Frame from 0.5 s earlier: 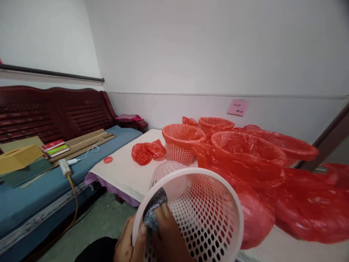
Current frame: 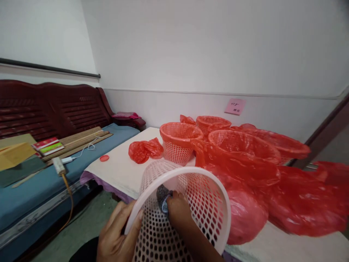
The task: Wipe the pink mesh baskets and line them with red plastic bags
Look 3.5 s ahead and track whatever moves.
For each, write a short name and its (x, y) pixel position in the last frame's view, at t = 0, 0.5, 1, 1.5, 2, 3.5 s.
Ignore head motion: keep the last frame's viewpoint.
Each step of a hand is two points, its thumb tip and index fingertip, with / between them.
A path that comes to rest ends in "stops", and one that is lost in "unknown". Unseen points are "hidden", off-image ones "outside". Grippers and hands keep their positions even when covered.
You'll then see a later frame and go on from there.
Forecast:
pink mesh basket: (177, 211) (188, 211) (184, 212) (185, 210) (185, 208) (184, 216)
gray speckled cloth: (164, 199) (165, 205) (163, 223) (159, 232) (155, 222) (168, 220)
left hand: (141, 213)/(142, 202) (154, 203)/(160, 192) (155, 191)/(160, 184) (162, 179)/(164, 176) (147, 205)/(147, 194) (146, 209)/(150, 196)
right hand: (172, 205)/(167, 203) (166, 216)/(160, 212) (168, 236)/(165, 239) (163, 250)/(161, 246) (149, 259)/(147, 229) (174, 235)/(171, 236)

